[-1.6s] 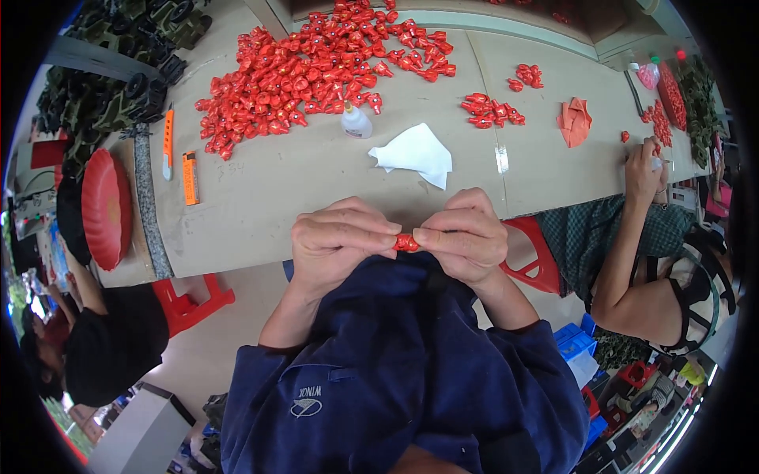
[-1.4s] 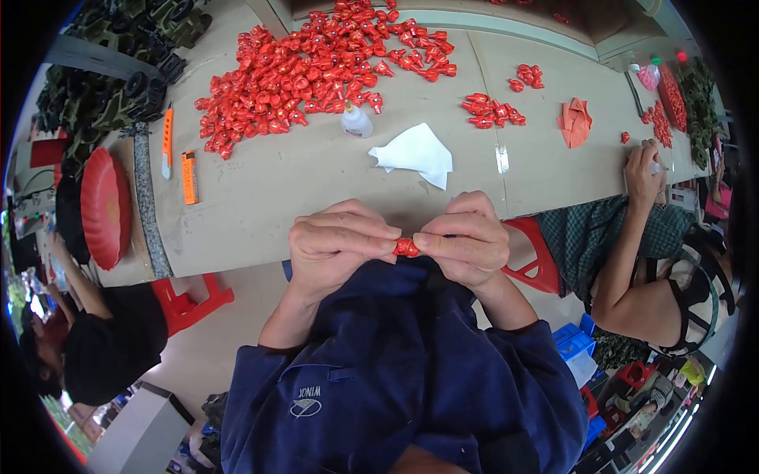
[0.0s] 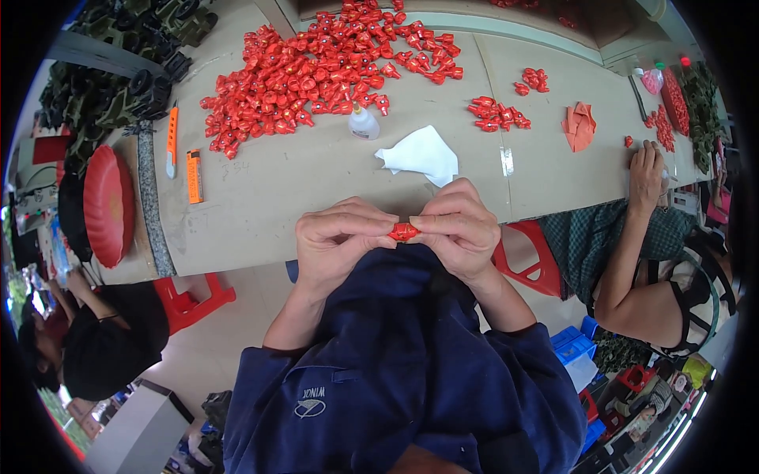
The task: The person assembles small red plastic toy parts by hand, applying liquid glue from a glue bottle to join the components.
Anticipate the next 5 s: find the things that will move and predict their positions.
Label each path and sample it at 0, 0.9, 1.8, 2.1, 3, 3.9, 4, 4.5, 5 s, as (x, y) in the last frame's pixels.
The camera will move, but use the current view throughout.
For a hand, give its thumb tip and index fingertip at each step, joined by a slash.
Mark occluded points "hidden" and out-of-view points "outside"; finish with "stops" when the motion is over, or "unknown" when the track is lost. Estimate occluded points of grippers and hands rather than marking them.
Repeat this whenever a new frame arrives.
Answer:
white cloth: (421, 155) (371, 209) (401, 169) stops
joined red plastic toy piece: (403, 232) hidden (397, 200) (395, 204) (392, 207) (451, 148) (462, 137) (460, 159) (469, 132)
left hand: (388, 240)/(389, 229) (364, 213)/(372, 199) (378, 211)/(379, 203) (379, 213)/(380, 201) (377, 211)/(377, 196) (360, 170)/(356, 153) (324, 142)/(318, 130) (307, 131)/(297, 112) (319, 143)/(309, 124)
right hand: (410, 236)/(414, 220) (400, 217)/(390, 190) (420, 207)/(422, 184) (414, 208)/(416, 193) unknown

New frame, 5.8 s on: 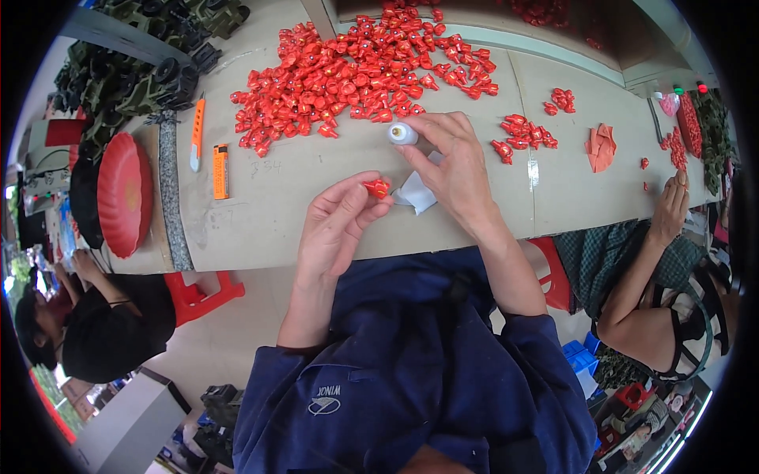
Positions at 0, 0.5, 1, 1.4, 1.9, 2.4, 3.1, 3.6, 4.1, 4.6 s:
glue bottle with yellow nozzle: (403, 134) (470, 205) (484, 219) (475, 215) (476, 221) (479, 219) (483, 213) (481, 214) (479, 214) (488, 208)
small red plastic toy part: (376, 188) (388, 192) (400, 198) (403, 197) (403, 194) (400, 191) (405, 195) (406, 196) (407, 198) (400, 194)
left hand: (354, 185)/(375, 173) (374, 201)/(382, 180) (383, 200)/(392, 181) (386, 195)/(400, 180) (388, 197)/(398, 177) (383, 193)/(395, 177) (389, 198)/(397, 179) unknown
right hand: (409, 152)/(416, 116) (453, 222)/(465, 189) (462, 235)/(475, 202) (457, 232)/(466, 202) (457, 235)/(466, 207) (459, 233)/(468, 204) (463, 227)/(475, 199) (461, 228)/(474, 198) (460, 230)/(472, 199) (468, 224)/(480, 192)

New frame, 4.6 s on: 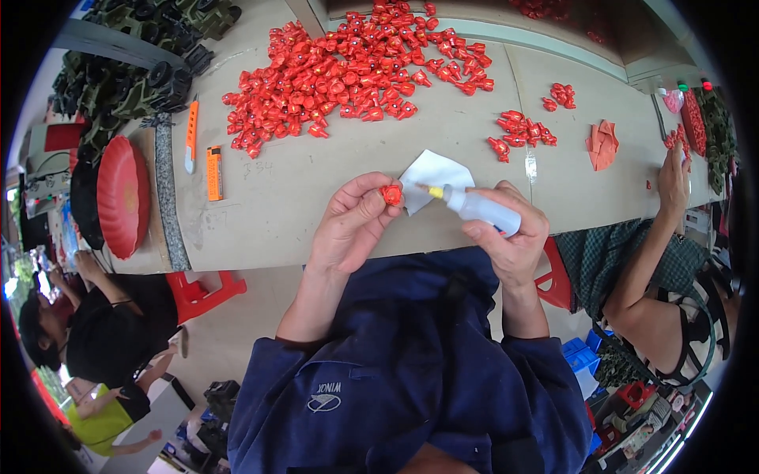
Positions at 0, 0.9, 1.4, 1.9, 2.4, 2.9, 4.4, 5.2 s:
glue bottle with yellow nozzle: (482, 210) (402, 128) stops
small red plastic toy part: (391, 194) (380, 197) (381, 200) (413, 217) (416, 219) (423, 216) (415, 215) (416, 219)
small red plastic toy part: hidden hidden (444, 92) (430, 218) (427, 217) (435, 214) hidden (428, 216)
left hand: (375, 195)/(386, 178) (361, 197)/(372, 182) (359, 199)/(370, 184) (401, 218)/(409, 200) (408, 221)/(412, 204) (414, 220)/(418, 206) (405, 217)/(410, 202) (409, 224)/(410, 210)
right hand: (461, 225)/(474, 192) (451, 26)/(456, 17) (447, 96)/(437, 74) (443, 217)/(439, 203) (439, 219)/(434, 203) (439, 219)/(439, 206) unknown

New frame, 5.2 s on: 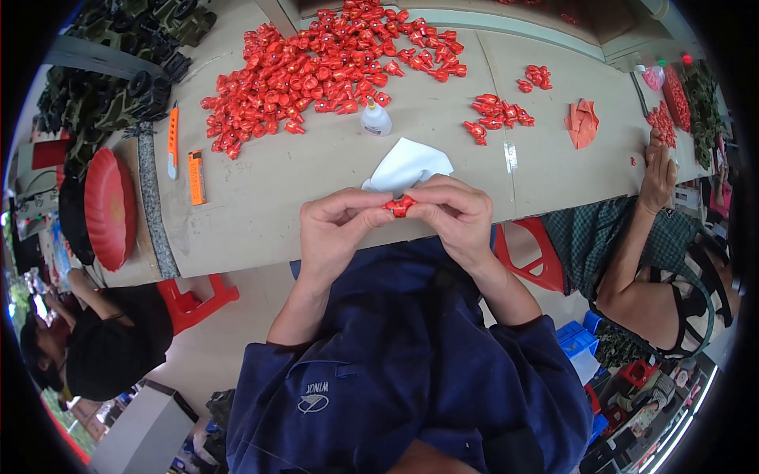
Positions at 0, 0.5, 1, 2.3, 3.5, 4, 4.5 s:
white cloth: (408, 164) (408, 164) (385, 198) (415, 148) stops
glue bottle with yellow nozzle: (375, 118) (375, 118) (375, 118) (375, 118) (375, 118) (422, 157) (449, 197)
small red plastic toy part: hidden hidden hidden hidden (285, 142) (343, 183) (370, 188)
left hand: (388, 214)/(388, 199) (375, 196)/(381, 187) (371, 191)/(379, 184) (388, 213)/(388, 194) (303, 137)/(291, 125) (333, 188)/(342, 164) (352, 189)/(364, 178)
right hand: (409, 214)/(408, 197) (409, 199)/(407, 187) (423, 188)/(422, 170) (423, 202)/(418, 193) (419, 135)/(426, 111) (412, 174)/(418, 143) (438, 214)/(443, 178)

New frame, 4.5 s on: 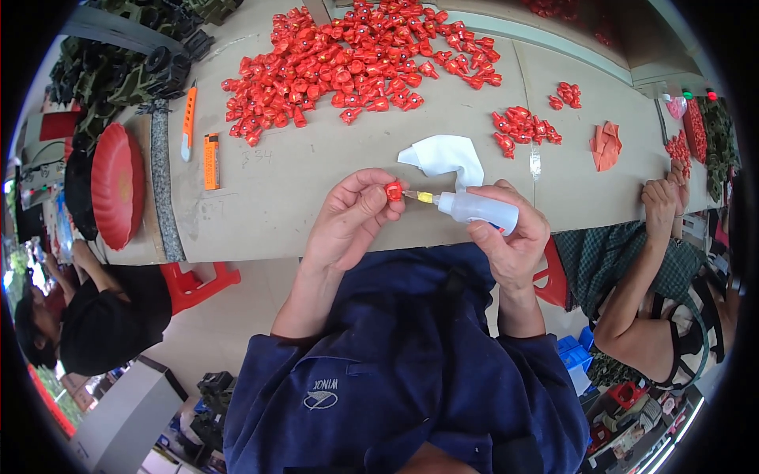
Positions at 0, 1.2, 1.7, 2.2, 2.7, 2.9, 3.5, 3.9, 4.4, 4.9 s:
glue bottle with yellow nozzle: (477, 210) (472, 211) (473, 196) (492, 210) (485, 211) (486, 211) (485, 211) (486, 211) (490, 209) (493, 211)
small red plastic toy part: (395, 191) (397, 191) (395, 193) (399, 193) (409, 201) (411, 201) (412, 199) (410, 195) stops
left hand: (377, 189)/(389, 179) (378, 192)/(393, 177) (378, 193)/(392, 176) (382, 192)/(397, 177) (392, 198)/(409, 185) (394, 197)/(413, 185) (394, 194)/(413, 184) (393, 193)/(412, 181) stops
right hand: (464, 226)/(471, 189) (463, 224)/(468, 192) (478, 203)/(466, 175) (480, 215)/(479, 189) (473, 213)/(471, 193) (472, 212)/(469, 192) (473, 213)/(470, 193) stops

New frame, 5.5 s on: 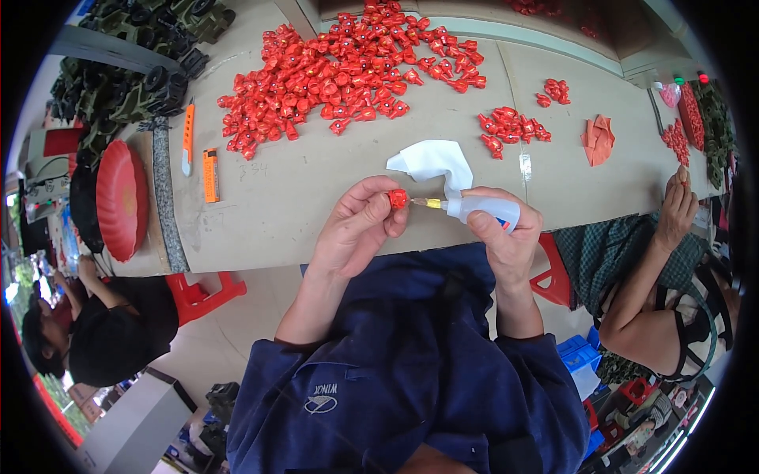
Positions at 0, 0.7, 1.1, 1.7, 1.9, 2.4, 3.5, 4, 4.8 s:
white cloth: (434, 160) (434, 160) (434, 160) (434, 160) (434, 160) (414, 157) (396, 187) stops
glue bottle with yellow nozzle: (482, 211) (481, 207) (479, 207) (490, 198) (458, 167) (383, 138) (395, 127) (371, 139) (371, 139)
small red plastic toy part: (398, 198) (402, 202) (398, 202) (394, 202) (387, 206) (382, 213) (366, 158) (336, 197) (381, 206)
right hand: (468, 215)/(467, 197) (466, 211)/(467, 192) (462, 213)/(465, 192) (474, 209)/(478, 181) (439, 184)/(445, 151) (426, 163)/(430, 136) (393, 120)/(409, 108) (368, 161)/(382, 125) (455, 13)/(455, 3)

